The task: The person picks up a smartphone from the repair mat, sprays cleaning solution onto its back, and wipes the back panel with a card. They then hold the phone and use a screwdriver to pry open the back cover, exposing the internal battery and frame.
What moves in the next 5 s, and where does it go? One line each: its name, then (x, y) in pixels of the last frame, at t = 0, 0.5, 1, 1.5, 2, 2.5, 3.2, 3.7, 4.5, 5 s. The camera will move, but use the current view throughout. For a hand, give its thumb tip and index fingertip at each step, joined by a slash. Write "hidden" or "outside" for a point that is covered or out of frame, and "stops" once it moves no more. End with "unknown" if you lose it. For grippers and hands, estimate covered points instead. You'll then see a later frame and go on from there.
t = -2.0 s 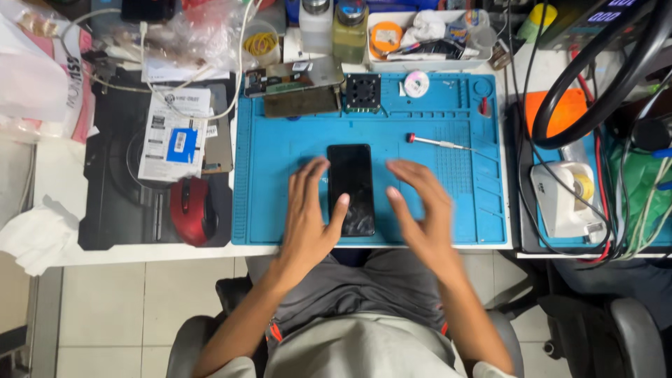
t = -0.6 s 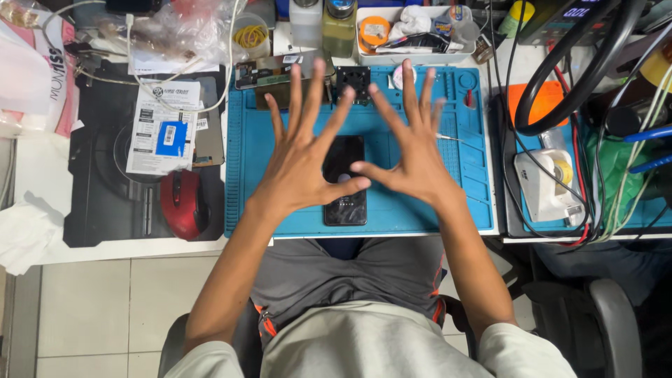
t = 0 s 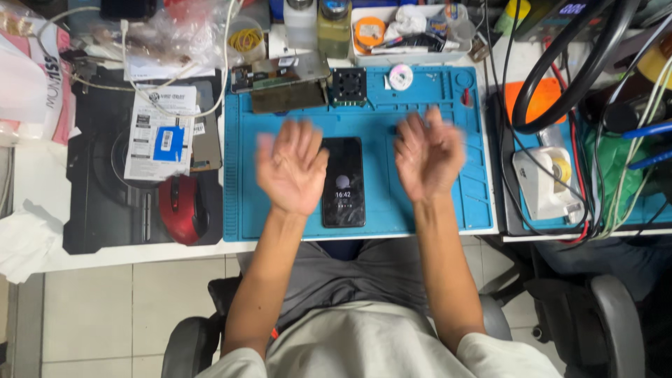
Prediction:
smartphone with iridescent back: (342, 182) (342, 182) (342, 182) (342, 182) (342, 182) (342, 182) (343, 178) (366, 160) (370, 186) (353, 184)
red computer mouse: (183, 209) (183, 209) (183, 209) (183, 209) (183, 209) (183, 209) (158, 202) (114, 193) stops
left hand: (260, 138)/(284, 140) (261, 142)/(276, 170) (252, 139)/(283, 147) (359, 179)/(339, 96) (253, 135)/(262, 169) (261, 140)/(275, 166) (186, 213)/(132, 199) (205, 178)/(179, 168) (210, 151)/(194, 139) (160, 162)/(151, 151)
right hand: (445, 118)/(436, 122) (442, 116)/(439, 155) (452, 116)/(444, 168) (342, 166)/(369, 90) (461, 120)/(452, 158) (469, 116)/(453, 148) (327, 207)/(368, 159) (360, 195)/(401, 138) (374, 208)/(382, 144) (352, 222)/(392, 145)

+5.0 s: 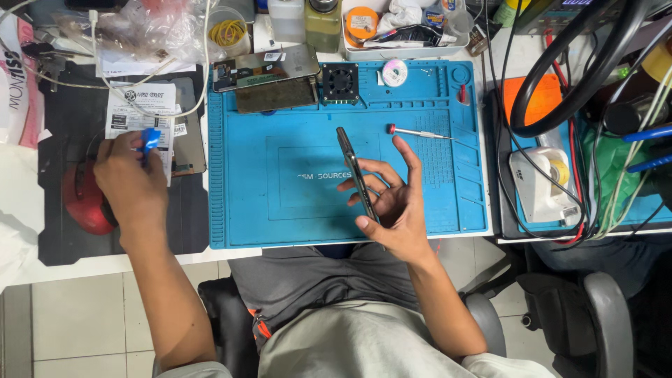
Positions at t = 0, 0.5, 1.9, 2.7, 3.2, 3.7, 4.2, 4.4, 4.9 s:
smartphone with iridescent back: (358, 178) (364, 180) (331, 170) (323, 178) (321, 184) (325, 189) (331, 180) (341, 177) (336, 172)
small blue card with barcode: (150, 140) (219, 136) (245, 148) stops
left hand: (153, 153)/(143, 141) (214, 154)/(211, 132) (319, 178)/(328, 158) (312, 178)/(326, 164) (312, 179)/(354, 165) (319, 177)/(358, 167) (295, 163)/(365, 151) (299, 160)/(381, 146) (287, 160)/(381, 140)
right hand: (357, 220)/(400, 137) (366, 204)/(382, 137) outside (465, 121)/(464, 111) (462, 100)/(459, 94) (449, 98)/(463, 93) (461, 97)/(461, 95) (464, 99)/(461, 98) (465, 105)/(462, 99)

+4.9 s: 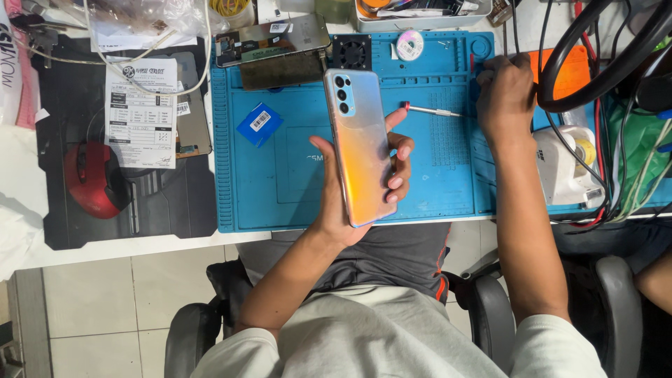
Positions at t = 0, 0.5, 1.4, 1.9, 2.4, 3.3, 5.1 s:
smartphone with iridescent back: (359, 147) (357, 147) (358, 173) (329, 149) (327, 148) (318, 139) (327, 143)
left hand: (305, 135)/(404, 113) (299, 127)/(409, 117) (319, 144)/(392, 163) (332, 147)/(326, 123) (344, 154)/(325, 124) (328, 142)/(310, 116) (338, 143)/(322, 128)
right hand: (492, 75)/(488, 69) (490, 77)/(487, 68) (478, 94)/(482, 65) (465, 11)/outside (444, 6)/(431, 7) outside unknown

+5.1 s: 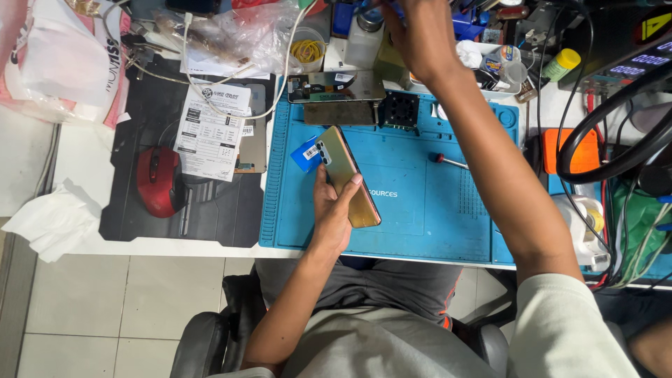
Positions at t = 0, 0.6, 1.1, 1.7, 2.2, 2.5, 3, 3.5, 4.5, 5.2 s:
smartphone with iridescent back: (348, 176) (347, 175) (334, 167) (337, 177) (339, 175) (340, 177) (341, 180) (332, 180) (329, 177) (333, 164)
thin metal pry tool: hidden hidden (415, 125) (412, 198) (412, 196) (409, 197) (402, 187) (393, 187) (375, 172) (373, 151)
left hand: (358, 178)/(344, 162) (357, 177)/(342, 161) (354, 175)/(324, 147) (369, 188)/(318, 152) (362, 186)/(318, 153) (362, 188)/(319, 156) (365, 194)/(320, 156) (358, 193)/(304, 159) (346, 182)/(305, 149) (339, 177)/(313, 139)

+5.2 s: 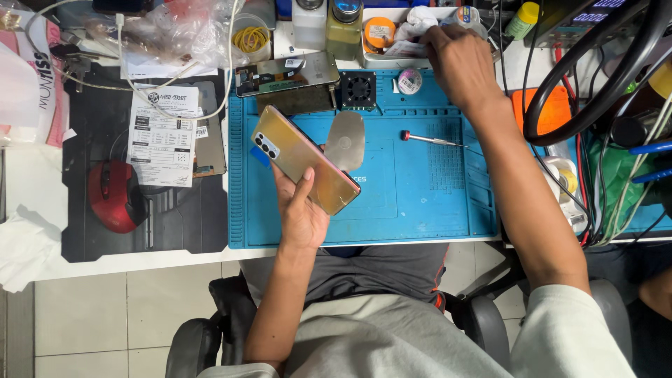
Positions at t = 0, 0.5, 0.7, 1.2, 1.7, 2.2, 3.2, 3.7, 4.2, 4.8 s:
smartphone with iridescent back: (306, 160) (307, 159) (307, 159) (312, 158) (312, 159) (313, 160) (315, 174) (314, 174) (319, 171) (310, 171)
thin metal pry tool: (344, 142) (345, 141) (346, 141) (348, 139) (348, 140) (350, 142) (374, 172) (374, 172) (378, 162) (439, 28)
white product certificate card: (404, 48) (404, 48) (404, 48) (410, 47) (416, 47) (421, 46) (386, 142) (378, 151) (376, 148) (365, 148)
left hand: (312, 172)/(283, 136) (312, 171)/(286, 136) (311, 171)/(287, 136) (313, 168)/(294, 134) (313, 169)/(296, 137) (317, 167)/(297, 135) (344, 186)/(296, 138) (344, 182)/(296, 145) (348, 177)/(304, 143) (331, 176)/(301, 149)
right hand: (430, 47)/(429, 40) (428, 52)/(403, 36) (426, 53)/(393, 40) (397, 64)/(394, 52) (403, 62)/(408, 51) (427, 46)/(420, 39) (398, 137)/(399, 106) (395, 152)/(393, 123) (383, 151)/(394, 119) (455, 22)/(454, 19)

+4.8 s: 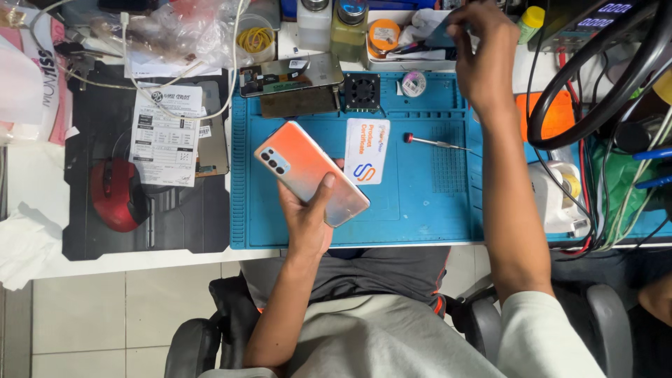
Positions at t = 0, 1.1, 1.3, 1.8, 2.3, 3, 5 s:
smartphone with iridescent back: (312, 173) (324, 173) (320, 177) (324, 209) (323, 231) (308, 224) (241, 221)
white product certificate card: (366, 151) (385, 157) (383, 167) (396, 213) (391, 223) (380, 225) (270, 180)
left hand: (332, 179)/(303, 151) (277, 163)/(326, 134) (274, 164)/(318, 133) (274, 193)/(307, 158) (274, 211)/(299, 176) (252, 203)/(282, 185) (184, 218)/(194, 185)
right hand: (457, 28)/(456, 25) (413, 55)/(420, 44) (412, 143)/(391, 158) (366, 233)/(366, 227) (365, 237)/(371, 233) (360, 232)/(355, 238) unknown

